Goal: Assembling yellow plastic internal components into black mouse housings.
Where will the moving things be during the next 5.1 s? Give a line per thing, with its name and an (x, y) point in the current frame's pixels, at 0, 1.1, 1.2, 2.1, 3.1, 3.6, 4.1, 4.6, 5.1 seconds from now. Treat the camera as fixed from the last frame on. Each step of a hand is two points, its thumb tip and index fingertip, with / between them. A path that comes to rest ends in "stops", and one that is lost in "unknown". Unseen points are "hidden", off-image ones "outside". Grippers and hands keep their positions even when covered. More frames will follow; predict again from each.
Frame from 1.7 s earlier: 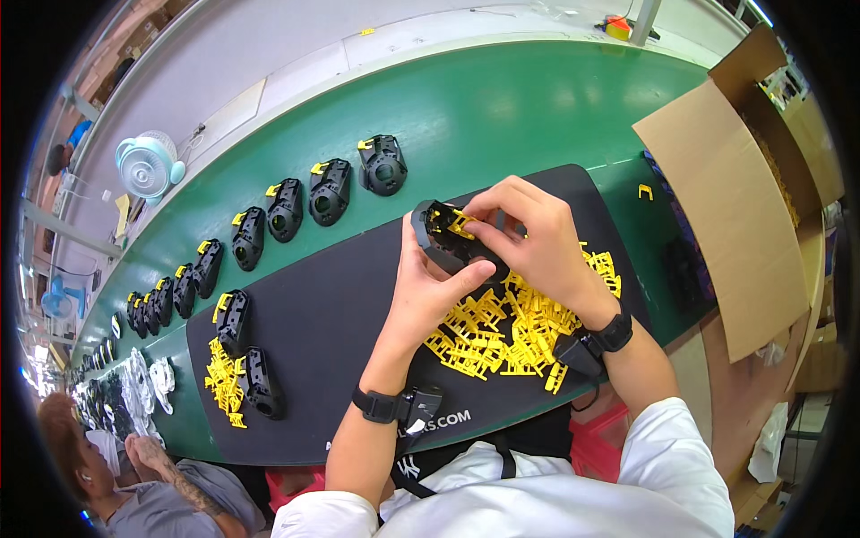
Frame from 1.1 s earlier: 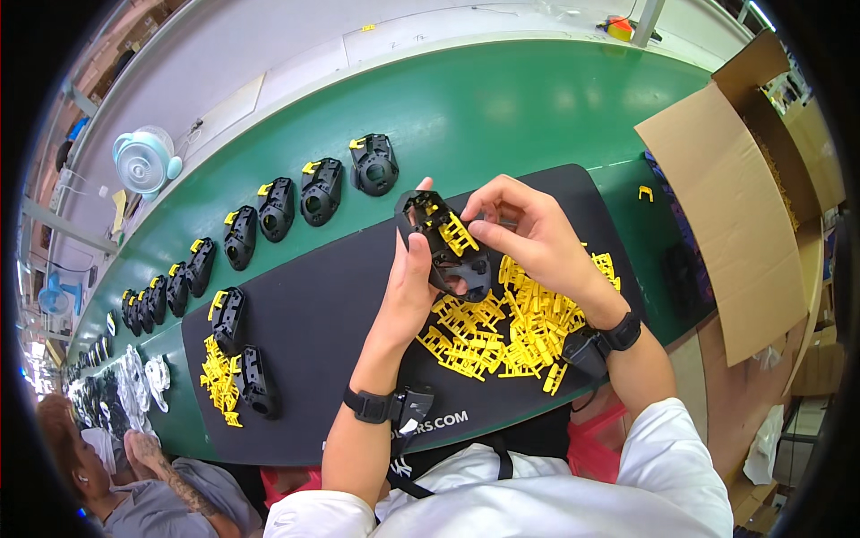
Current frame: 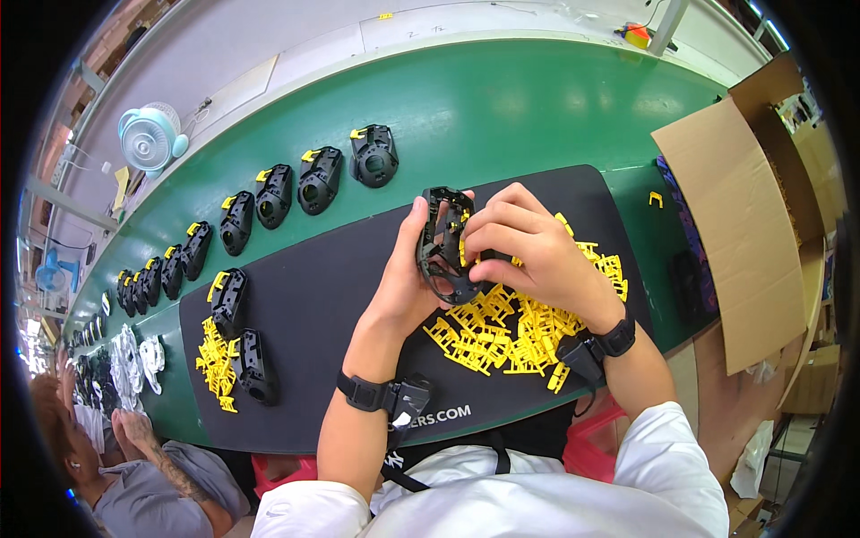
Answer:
black mouse housing: (445, 246) (412, 202) (416, 204) (385, 161) stops
left hand: (412, 195)/(472, 197) (430, 222)/(385, 176) (434, 224)/(390, 181) (393, 213)/(395, 182) (421, 215)/(414, 196) (423, 284)/(409, 255) (402, 397)/(376, 356) (328, 417)/(327, 408) (172, 341)/(166, 335)
right hand: (471, 277)/(477, 250) (494, 224)/(492, 206) (493, 224)/(491, 207) (546, 170)/(542, 172) (582, 147)/(568, 151) (589, 137)/(571, 135) (597, 138)/(580, 138) (669, 230)/(647, 220) (732, 362)/(719, 364)

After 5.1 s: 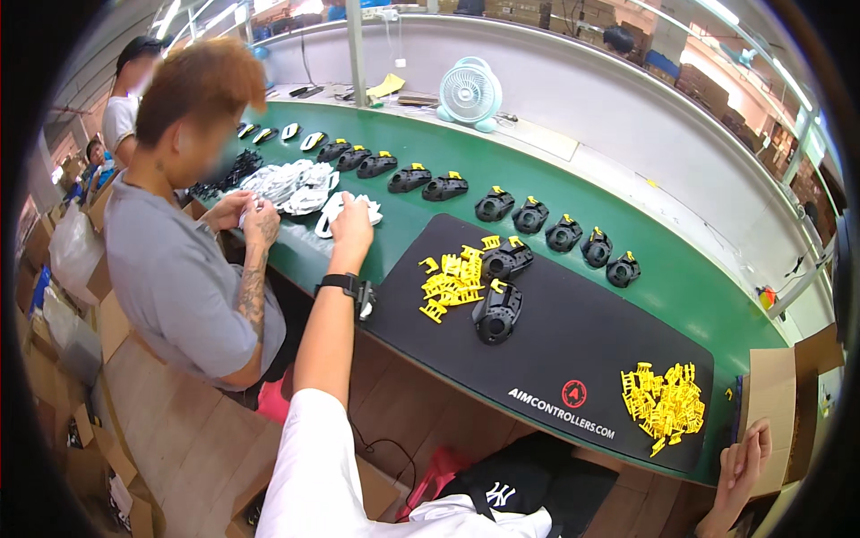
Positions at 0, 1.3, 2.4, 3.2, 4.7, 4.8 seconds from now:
black mouse housing: (623, 270) (623, 270) (647, 205) (644, 203) (638, 186) (645, 187)
white mouse top cover: hidden (657, 296) (689, 209) (669, 208) (641, 188) (646, 189)
left hand: (363, 219)/(361, 210) (624, 276)/(621, 285) (672, 241)/(652, 199) (665, 237)/(649, 199) (633, 206)/(624, 185) (633, 202)/(624, 182)
right hand: (759, 432)/(754, 431) (667, 310)/(674, 283) (705, 211)/(702, 200) (678, 210)/(685, 200) (652, 203)/(672, 186) (656, 204)/(676, 186)

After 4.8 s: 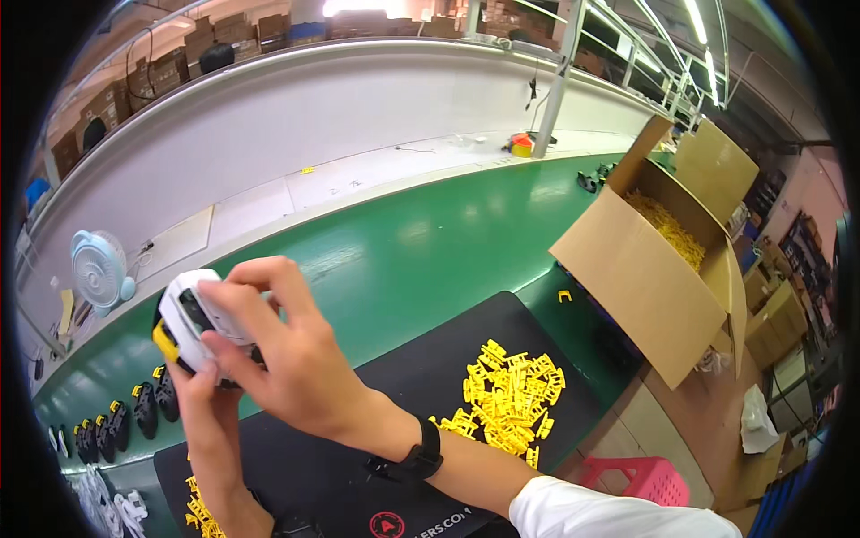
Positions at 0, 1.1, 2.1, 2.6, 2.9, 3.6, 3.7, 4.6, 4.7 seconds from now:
black mouse housing: (188, 334) (230, 355) (222, 381) (207, 401) (217, 402) (215, 410) (212, 413) (219, 434) (213, 441)
white mouse top cover: (202, 317) (230, 347) (233, 393) (230, 402) (239, 402) (248, 422) (247, 428) (244, 449) (234, 455)
left hand: (203, 357)/(197, 307) (237, 381)/(226, 343) (248, 406)/(216, 378) (209, 389)/(202, 374) (228, 393)/(215, 381) (223, 404)/(216, 396) (216, 408)/(213, 400) (212, 417)/(219, 414) (207, 429)/(213, 416)
right hand: (219, 336)/(214, 281) (238, 354)/(213, 285) (206, 395)/(195, 347) (236, 382)/(207, 356) (259, 389)/(224, 372) (280, 387)/(267, 371) (265, 403)/(257, 385) (229, 441)/(249, 408) (219, 436)/(226, 385)

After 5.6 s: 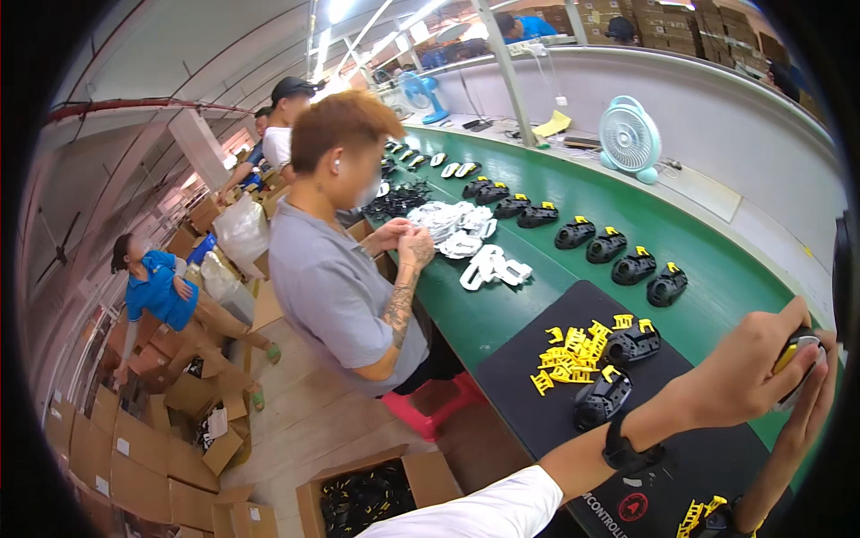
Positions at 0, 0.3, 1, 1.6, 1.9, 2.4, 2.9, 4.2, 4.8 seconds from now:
black mouse housing: (798, 355) (794, 349) (799, 378) (799, 406) (784, 440) (800, 366) (792, 371) (798, 349) (797, 353)
white mouse top cover: (797, 356) (798, 349) (797, 387) (793, 423) (775, 462) (800, 377) (794, 377) (809, 331) (804, 340)
left hand: (807, 354)/(793, 340) (811, 361)/(793, 340) (805, 366)/(793, 352) (796, 438)/(791, 372) (784, 463)/(777, 404) (812, 338)/(793, 353) (810, 332)/(791, 357) (793, 380)/(800, 239) (800, 403)/(806, 250)
right hand: (820, 372)/(816, 340) (817, 378)/(821, 342) (808, 379)/(804, 375) (771, 444)/(804, 388) (757, 492)/(793, 424) unknown

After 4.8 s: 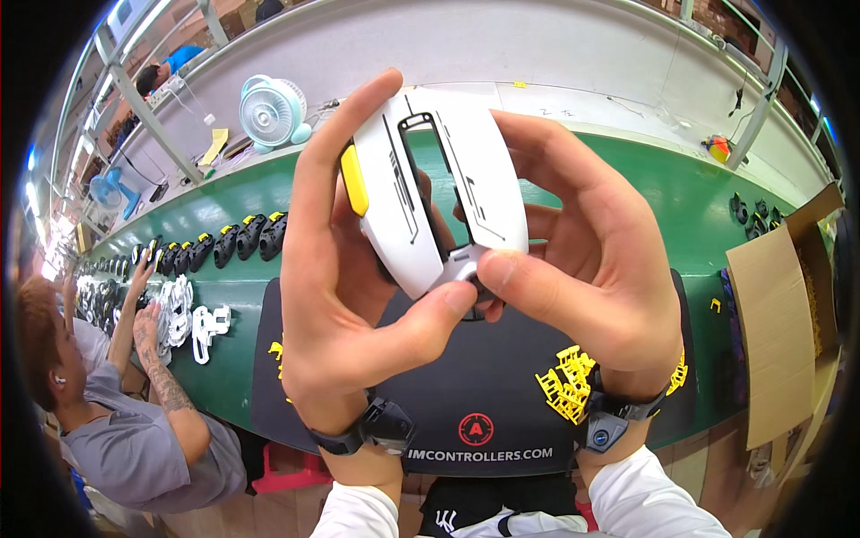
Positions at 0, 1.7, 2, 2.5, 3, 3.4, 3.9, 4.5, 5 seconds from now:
black mouse housing: (437, 215) (448, 161) (449, 162) (455, 161) (444, 149) (443, 178) (461, 182) (466, 185) (444, 176)
yellow plastic button insert: hidden (516, 186) (508, 181) (504, 168) (503, 172) (552, 228) (564, 219) (552, 219) (515, 194)
white mouse top cover: (438, 188) (435, 36) (435, 39) (433, 44) (431, 49) (433, 78) (435, 117) (431, 117) (394, 78)
left hand: (484, 287)/(375, 81) (341, 162)/(410, 139) (317, 149)/(412, 130) (376, 144)/(429, 120) (367, 186)/(391, 109) (439, 225)/(388, 157) (440, 211)/(398, 163) (446, 225)/(427, 186) (429, 209)/(413, 156)
right hand: (488, 270)/(474, 123) (593, 128)/(471, 135) (575, 120)/(479, 121) (557, 109)/(486, 101) (490, 190)/(484, 97) (505, 193)/(511, 104) (494, 202)/(520, 91) (502, 200)/(505, 120) (489, 199)/(477, 134)

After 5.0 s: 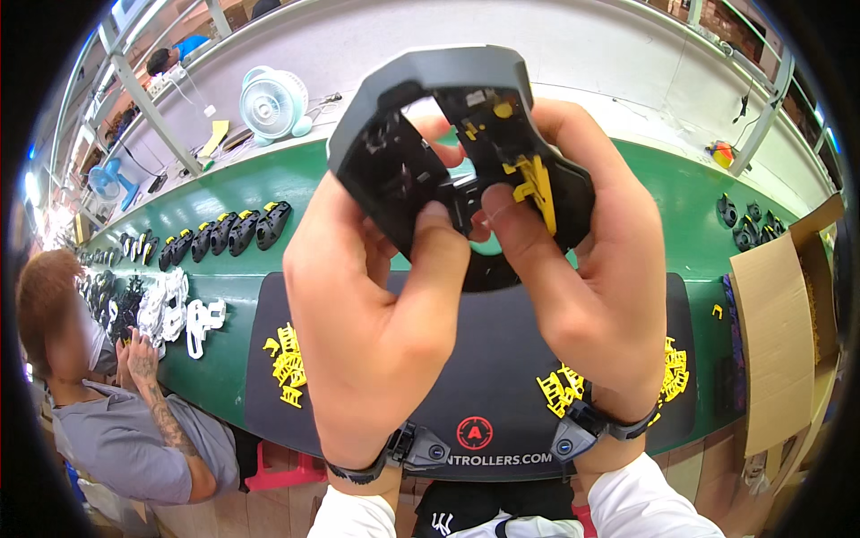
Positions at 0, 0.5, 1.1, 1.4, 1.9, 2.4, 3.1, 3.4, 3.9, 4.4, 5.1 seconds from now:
black mouse housing: (460, 168) (443, 180) (403, 239) (406, 236) (410, 240) (408, 240) (372, 218) (399, 200) (437, 209) (444, 190) (406, 199)
yellow plastic button insert: (535, 190) (495, 190) (387, 216) (377, 199) (385, 207) (391, 214) (351, 194) (334, 220) (361, 220) (394, 221) hidden
white mouse top cover: (410, 62) (423, 113) (441, 184) (432, 170) (435, 174) (437, 175) (379, 155) (395, 136) (430, 143) (455, 146) (383, 128)
left hand: (444, 202)/(427, 145) (406, 172)/(401, 103) (286, 166)/(450, 136) (318, 140)/(452, 118) (340, 142)/(457, 118) (310, 148)/(447, 104) (279, 165)/(359, 100) (282, 159)/(384, 61) (421, 212)/(385, 81) (497, 238)/(381, 61) (373, 173)/(355, 88)
right hand: (506, 194)/(496, 125) (483, 227)/(488, 98) (445, 235)/(473, 117) (481, 232)/(472, 163) (501, 235)/(497, 208) (511, 247)/(494, 217) (468, 268)/(424, 192) (564, 160)/(565, 31) (514, 205)/(493, 87) (521, 231)/(516, 81) (422, 327)/(461, 164)

